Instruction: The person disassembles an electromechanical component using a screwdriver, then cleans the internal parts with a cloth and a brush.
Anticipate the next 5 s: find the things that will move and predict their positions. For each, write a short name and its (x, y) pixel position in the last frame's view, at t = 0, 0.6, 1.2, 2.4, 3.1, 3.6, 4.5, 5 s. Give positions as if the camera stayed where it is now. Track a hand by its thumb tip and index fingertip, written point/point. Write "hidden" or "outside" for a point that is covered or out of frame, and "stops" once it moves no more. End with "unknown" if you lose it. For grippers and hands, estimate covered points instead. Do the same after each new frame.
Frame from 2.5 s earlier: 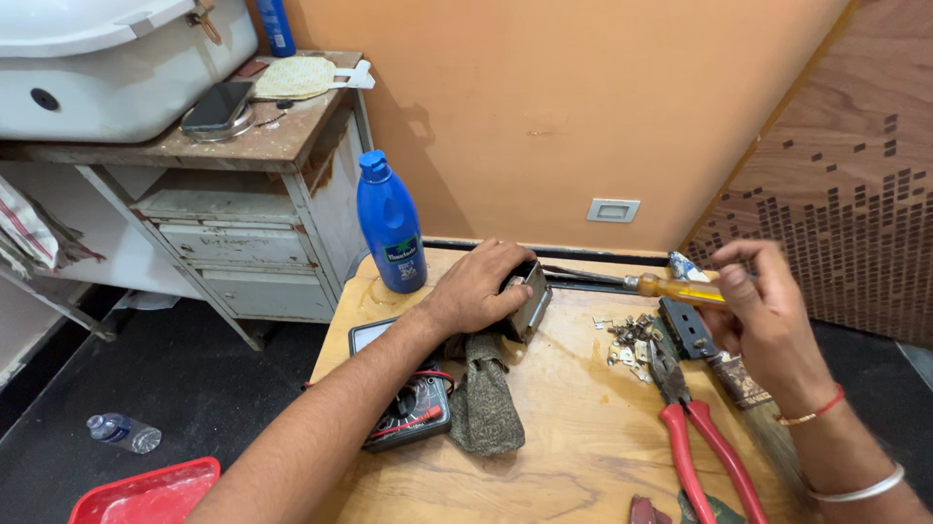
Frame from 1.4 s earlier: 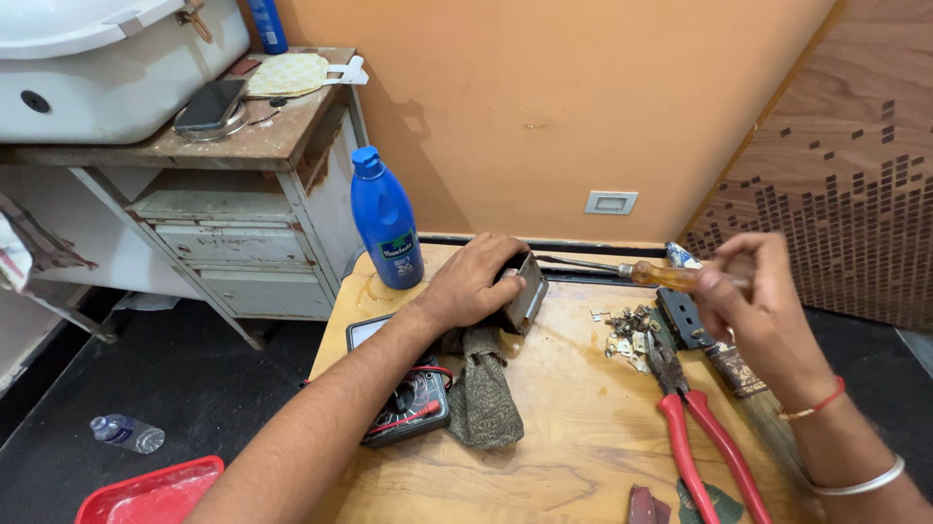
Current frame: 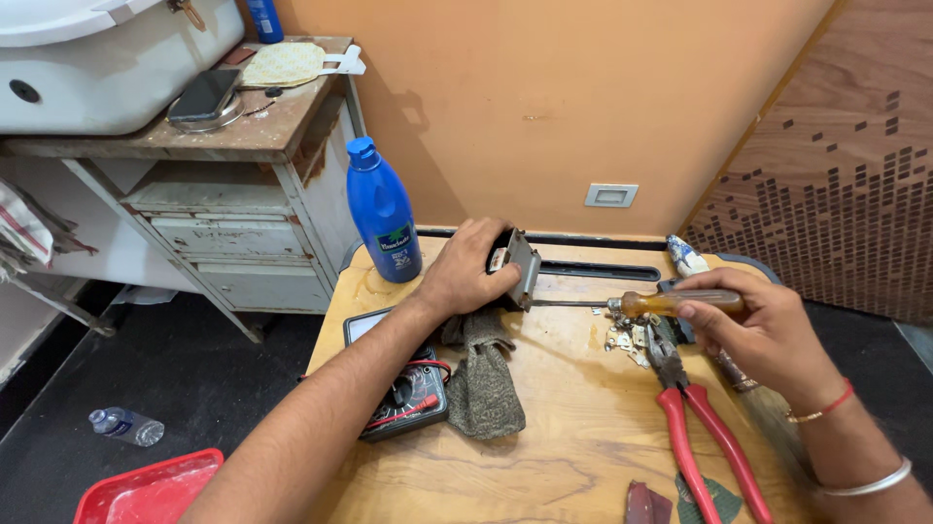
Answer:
amber-handled screwdriver: (634, 304) (631, 302) (631, 299) (624, 318) (625, 337) (627, 336) (626, 323) (627, 310)
left hand: (512, 270)/(510, 228) (512, 268)/(508, 227) (517, 269)/(511, 231) (519, 278)/(515, 235) (532, 283)/(522, 242) (532, 265)/(526, 243) (531, 271)/(523, 241) (530, 274)/(524, 242)
right hand: (685, 311)/(679, 294) (684, 290)/(674, 294) (677, 286)/(678, 295) (653, 331)/(639, 304) (651, 340)/(646, 337) (653, 338)/(647, 339) (648, 316)/(661, 347) (645, 306)/(649, 308)

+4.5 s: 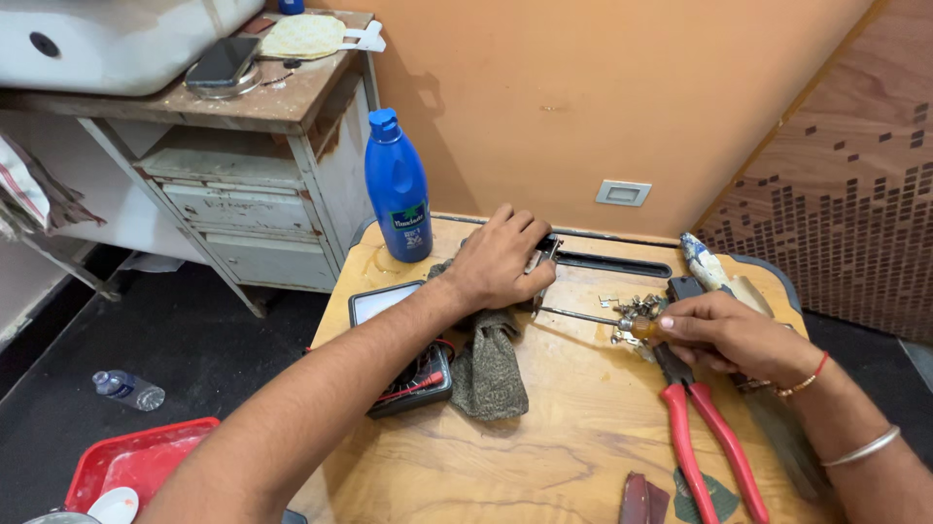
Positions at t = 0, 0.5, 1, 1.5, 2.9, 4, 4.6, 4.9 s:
amber-handled screwdriver: (639, 326) (641, 313) (637, 325) (638, 325) (636, 328) (643, 311) (645, 309) (663, 303)
left hand: (548, 266)/(542, 235) (547, 269)/(543, 236) (545, 266)/(541, 236) (546, 266)/(541, 239) (548, 268)/(546, 234) (546, 290)/(540, 236) (538, 273)/(533, 228) (533, 260)/(527, 221)
right hand: (662, 321)/(673, 353) (661, 310)/(664, 312) (648, 335)/(647, 344) (648, 341)/(640, 324) (645, 339)/(645, 327) (715, 297)/(707, 308) (702, 309)/(696, 303) (727, 308)/(722, 294)

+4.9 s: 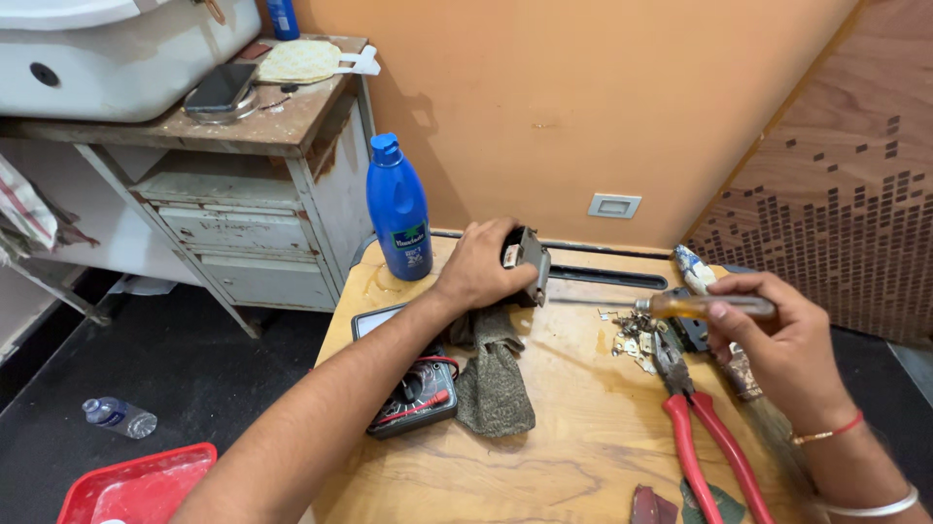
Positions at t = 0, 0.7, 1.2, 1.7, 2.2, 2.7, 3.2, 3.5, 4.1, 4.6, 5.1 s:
amber-handled screwdriver: (659, 306) (668, 297) (656, 306) (650, 306) (652, 301) (645, 288) stops
right hand: (720, 308)/(715, 295) (731, 298)/(724, 288) (718, 301)/(709, 299) (710, 301)/(703, 301) (717, 270)/(705, 292) (714, 287)/(720, 256) (710, 296)/(732, 253) (708, 294)/(726, 264) (707, 291)/(726, 256) (725, 278)/(733, 243) (726, 275)/(732, 261)

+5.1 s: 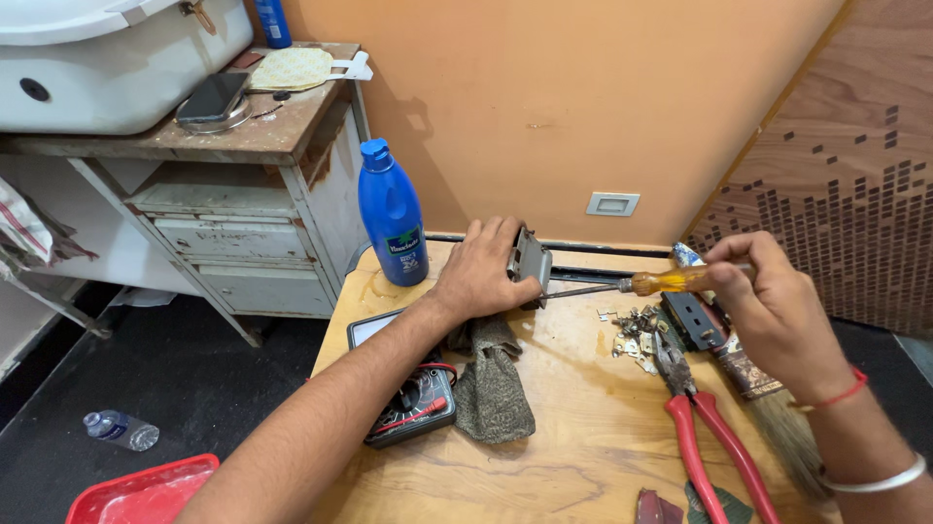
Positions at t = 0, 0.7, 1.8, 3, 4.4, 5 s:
amber-handled screwdriver: (644, 284) (645, 287) (643, 286) (645, 293) (569, 388) (569, 388)
right hand: (721, 273)/(726, 258) (719, 261)/(712, 249) (696, 303)/(732, 245) (689, 294)/(698, 264) (580, 293)/(577, 289) (538, 303)/(540, 296)

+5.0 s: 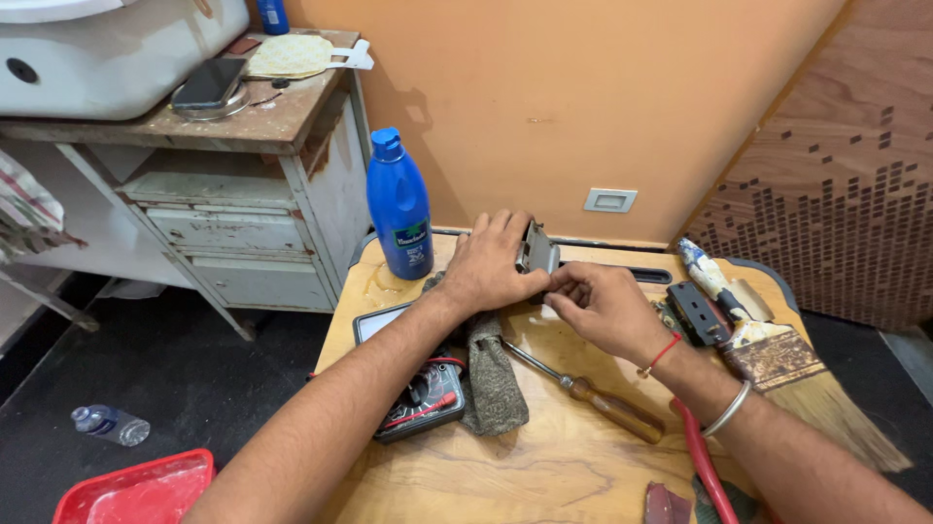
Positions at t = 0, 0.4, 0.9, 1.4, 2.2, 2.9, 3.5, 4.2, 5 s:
right hand: (547, 302)/(549, 295) (547, 299)/(551, 290) (544, 301)/(544, 286) (549, 299)/(548, 290) (581, 292)/(578, 290) (681, 298)/(673, 288) (672, 311)/(666, 293) (677, 306)/(672, 293) (671, 309)/(673, 301)

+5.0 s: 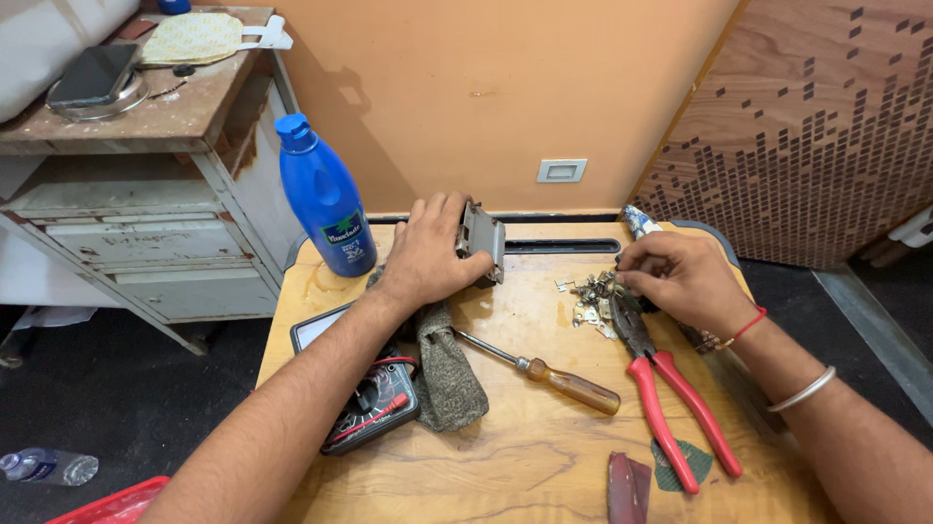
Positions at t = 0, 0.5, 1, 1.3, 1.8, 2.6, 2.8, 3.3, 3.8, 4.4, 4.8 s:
right hand: (623, 278)/(624, 270) (607, 264)/(604, 257) (499, 227)/(496, 222) (496, 230)/(495, 220) (496, 242)/(490, 229) (600, 240)/(596, 231) (513, 238)/(514, 233) stops

